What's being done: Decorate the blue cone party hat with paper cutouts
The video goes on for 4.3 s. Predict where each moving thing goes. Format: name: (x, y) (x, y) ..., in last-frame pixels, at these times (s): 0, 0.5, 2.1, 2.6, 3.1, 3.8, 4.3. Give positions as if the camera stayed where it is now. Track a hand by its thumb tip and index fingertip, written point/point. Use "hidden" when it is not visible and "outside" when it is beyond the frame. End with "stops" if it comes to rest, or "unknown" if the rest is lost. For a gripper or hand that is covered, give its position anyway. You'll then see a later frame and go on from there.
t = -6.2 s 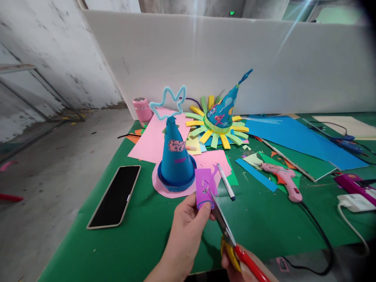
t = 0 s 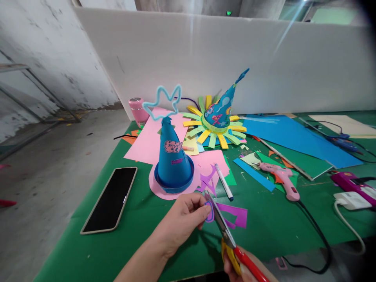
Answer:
red and yellow scissors: hidden (224, 227) (224, 230) (227, 229) (229, 228) (235, 216) (255, 188)
purple paper sheet with holes: (231, 215) (228, 205) (215, 209) (207, 205) (211, 206) (240, 192) (240, 192)
small purple oval paper cutout: (210, 212) (207, 201) (206, 202) (205, 202) (208, 198) (212, 203) (210, 211)
left hand: (214, 207)/(205, 219) (211, 199)/(206, 210) (211, 201)/(201, 215) (209, 203)/(199, 215) (213, 200)/(203, 210) (217, 198)/(211, 213) (210, 209)/(213, 224)

